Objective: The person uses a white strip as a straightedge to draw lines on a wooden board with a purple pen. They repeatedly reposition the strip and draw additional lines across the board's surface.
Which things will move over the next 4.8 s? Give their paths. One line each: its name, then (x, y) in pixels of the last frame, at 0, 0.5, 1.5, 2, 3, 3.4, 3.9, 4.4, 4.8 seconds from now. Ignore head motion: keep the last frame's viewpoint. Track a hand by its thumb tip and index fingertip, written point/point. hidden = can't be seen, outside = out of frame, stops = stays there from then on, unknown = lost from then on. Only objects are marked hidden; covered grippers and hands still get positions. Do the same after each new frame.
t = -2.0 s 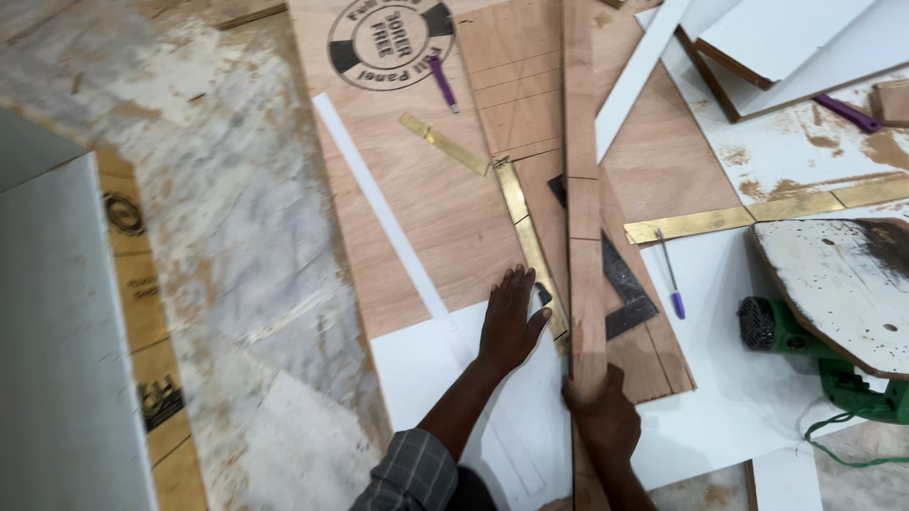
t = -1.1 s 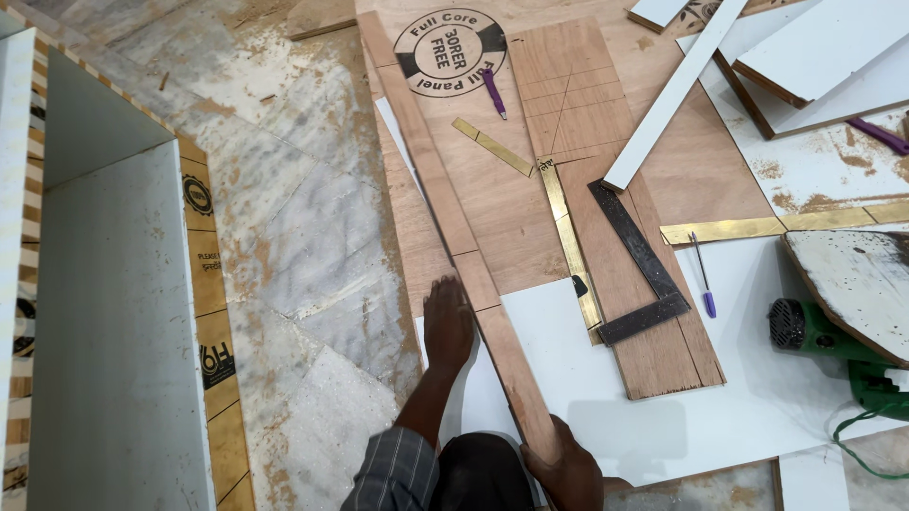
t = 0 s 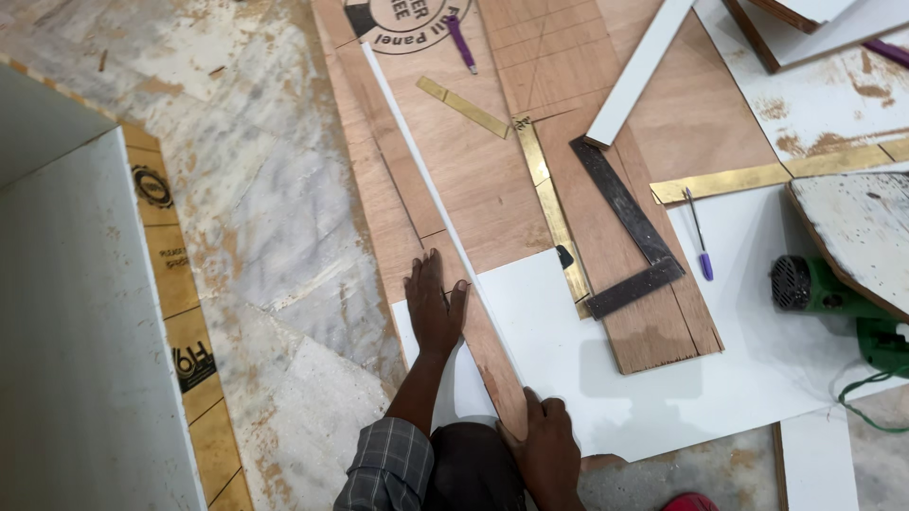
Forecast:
long wooden strip with cross marks: (430, 233) (432, 230) (431, 226) (443, 237) (463, 252) (461, 252) (470, 256) (456, 246) (452, 262)
left hand: (464, 284)/(433, 254) (475, 289)/(434, 252) (481, 290)/(433, 249) (488, 290)/(443, 253) (489, 299)/(450, 265) (489, 300)/(447, 266) (495, 316)/(461, 270) (489, 327)/(459, 250) (492, 338)/(459, 263)
right hand: (499, 425)/(533, 389) (498, 427)/(529, 391) (489, 425)/(521, 393) (549, 452)/(560, 432) outside/(584, 495) outside/(581, 497) outside/(592, 507) outside/(571, 445) (619, 482)/(612, 457)

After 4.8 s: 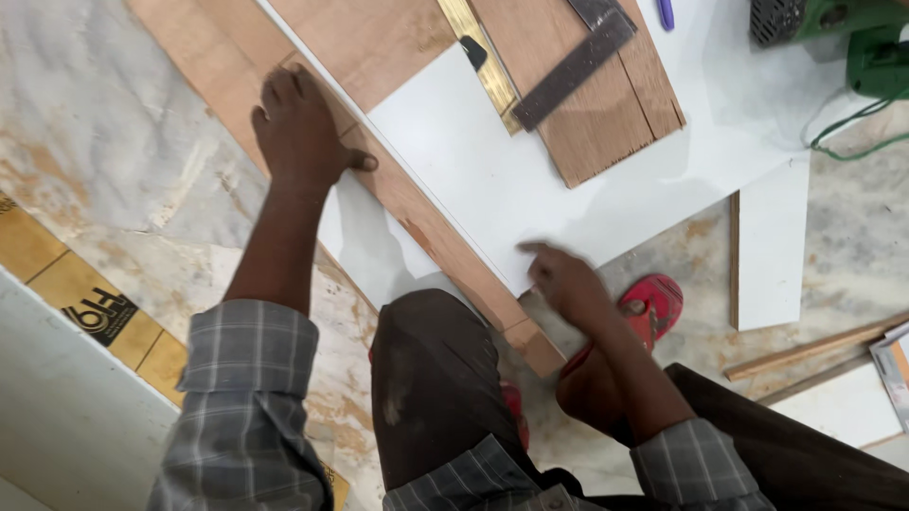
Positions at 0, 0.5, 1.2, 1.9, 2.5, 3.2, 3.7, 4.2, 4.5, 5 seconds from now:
long wooden strip with cross marks: (280, 68) (294, 68) (270, 62) (266, 46) (256, 40) (250, 42) stops
ballpoint pen with purple cap: (665, 9) (665, 9) outside (299, 46) (296, 48) (290, 47) (284, 45) (286, 43) (287, 45) (287, 51)
left hand: (374, 162)/(291, 68) (370, 160)/(290, 60) (355, 164)/(276, 63) (304, 109)/(274, 57) outside outside outside outside outside outside
right hand: (537, 273)/(528, 253) (667, 59)/(674, 41) outside (345, 121)/(337, 81) (346, 125)/(339, 90) (341, 120)/(332, 84) stops

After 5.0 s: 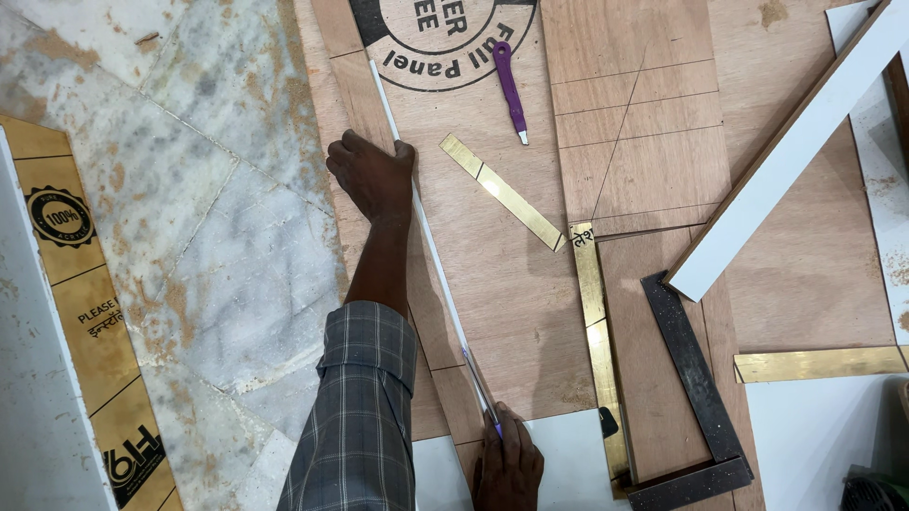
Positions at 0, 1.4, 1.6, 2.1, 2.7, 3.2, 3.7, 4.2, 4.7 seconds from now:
long wooden strip with cross marks: (445, 356) (446, 362) (440, 356) (459, 391) (459, 387) (459, 390) (458, 391) (457, 390) (445, 362)
ballpoint pen with purple cap: (483, 390) outside outside outside outside stops
left hand: (403, 146)/(355, 142) (477, 420)/(443, 315) (461, 410)/(429, 304) (449, 397)/(427, 305) (435, 391)/(422, 301) (438, 393)/(425, 310) (439, 395)/(422, 309) (449, 410)/(433, 329) (460, 422)/(444, 322)
right hand: (493, 444)/(498, 411) outside outside outside outside stops

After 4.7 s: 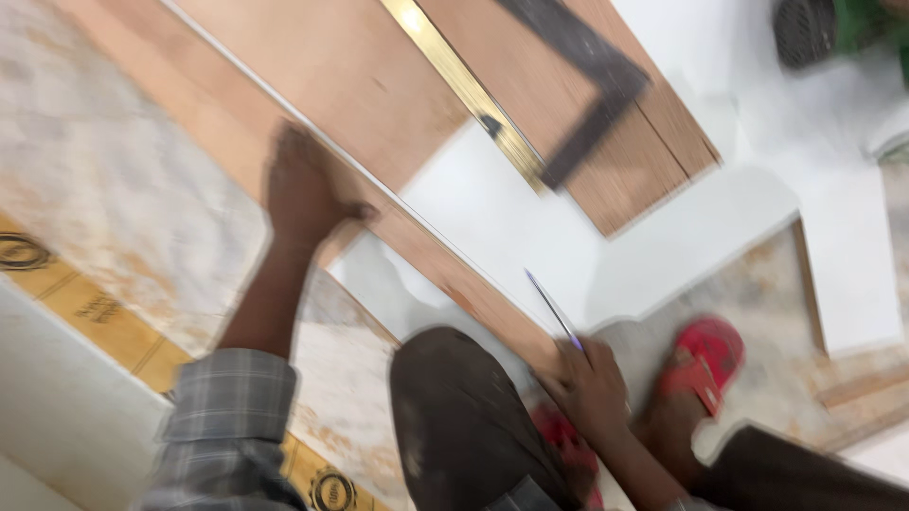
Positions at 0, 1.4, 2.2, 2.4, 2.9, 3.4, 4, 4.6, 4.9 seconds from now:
ballpoint pen with purple cap: (554, 309) (386, 220) stops
left hand: (376, 218)/(299, 129) (205, 21)/(165, 56) (201, 21)/(166, 54) (201, 22)/(167, 54) (201, 27)/(163, 51) (202, 27)/(160, 54) (202, 28)/(159, 56) (291, 138)/(205, 62) (303, 163)/(205, 70)
right hand: (540, 376)/(562, 343) (399, 271)/(401, 231) (401, 275)/(404, 230) (401, 275)/(404, 229) (398, 274)/(402, 229) stops

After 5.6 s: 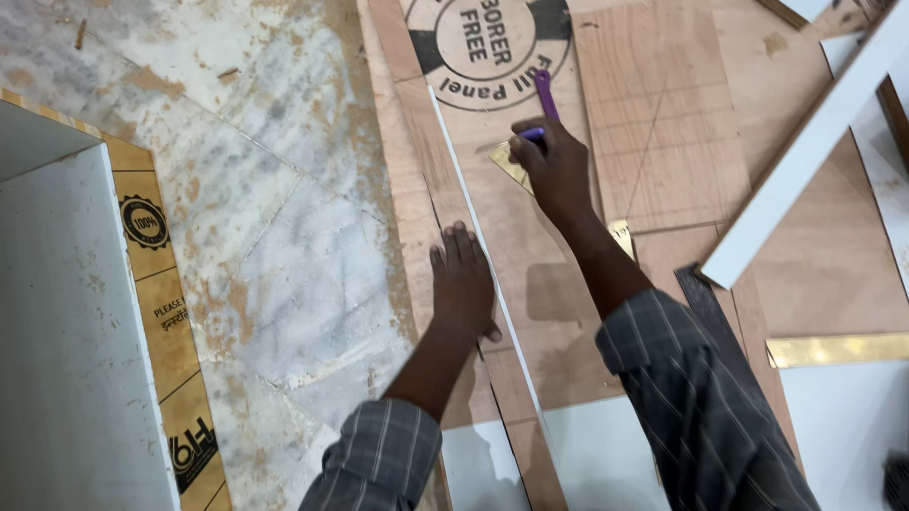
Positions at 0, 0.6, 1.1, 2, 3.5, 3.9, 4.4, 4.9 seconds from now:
ballpoint pen with purple cap: (527, 136) (452, 94) (476, 152) (499, 170) (481, 144) (487, 127) (499, 191) (463, 100)
left hand: (496, 335)/(468, 234) (493, 337)/(472, 237) (496, 341)/(474, 239) (499, 340)/(472, 236) (497, 332)/(475, 242) (500, 333)/(475, 243) (493, 309)/(478, 247) (493, 311)/(483, 256)
right hand: (519, 136)/(518, 130) (448, 99)/(444, 85) (473, 145)/(477, 151) (475, 176)/(474, 173) (459, 136)/(451, 134) (458, 139)/(457, 138) (476, 190)/(471, 183) (443, 103)/(438, 93)

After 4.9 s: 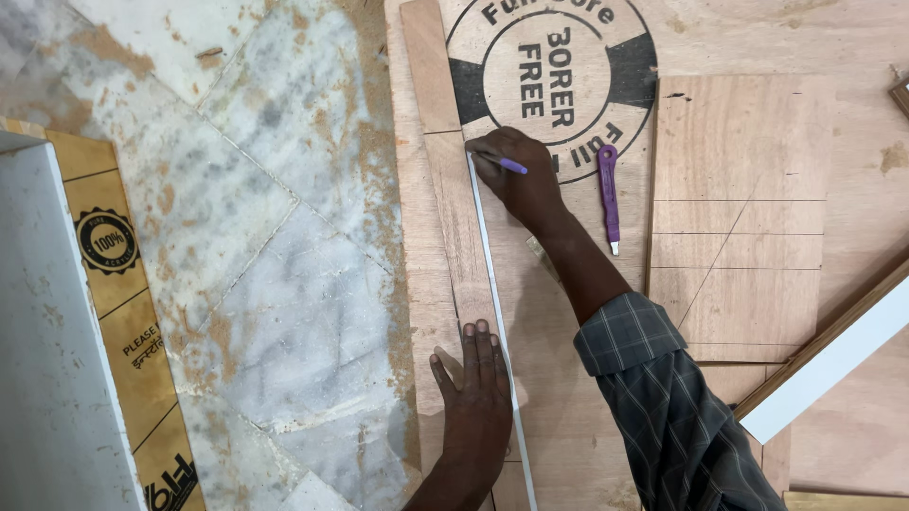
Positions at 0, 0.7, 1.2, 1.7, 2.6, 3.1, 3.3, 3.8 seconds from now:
long wooden strip with cross marks: (500, 451) (499, 439) (505, 430) (501, 433) (503, 427) (504, 431) (504, 430) (499, 465)
ballpoint pen with purple cap: (498, 160) (533, 325) (559, 364) (534, 332) (559, 409) (550, 494) (546, 491) (541, 494)
left hand: (494, 409)/(492, 345) (505, 431)/(490, 320) (506, 423)/(492, 308) (502, 429)/(494, 311) (506, 422)/(491, 303) (505, 422)/(491, 306) (502, 415)/(493, 313) outside/(509, 460)
right hand: (472, 159)/(467, 146) (506, 313)/(502, 295) (526, 369)/(526, 358) (507, 316)/(506, 307) (528, 395)/(525, 386) (521, 500)/(543, 472) (529, 499)/(545, 471) (514, 503)/(545, 473)

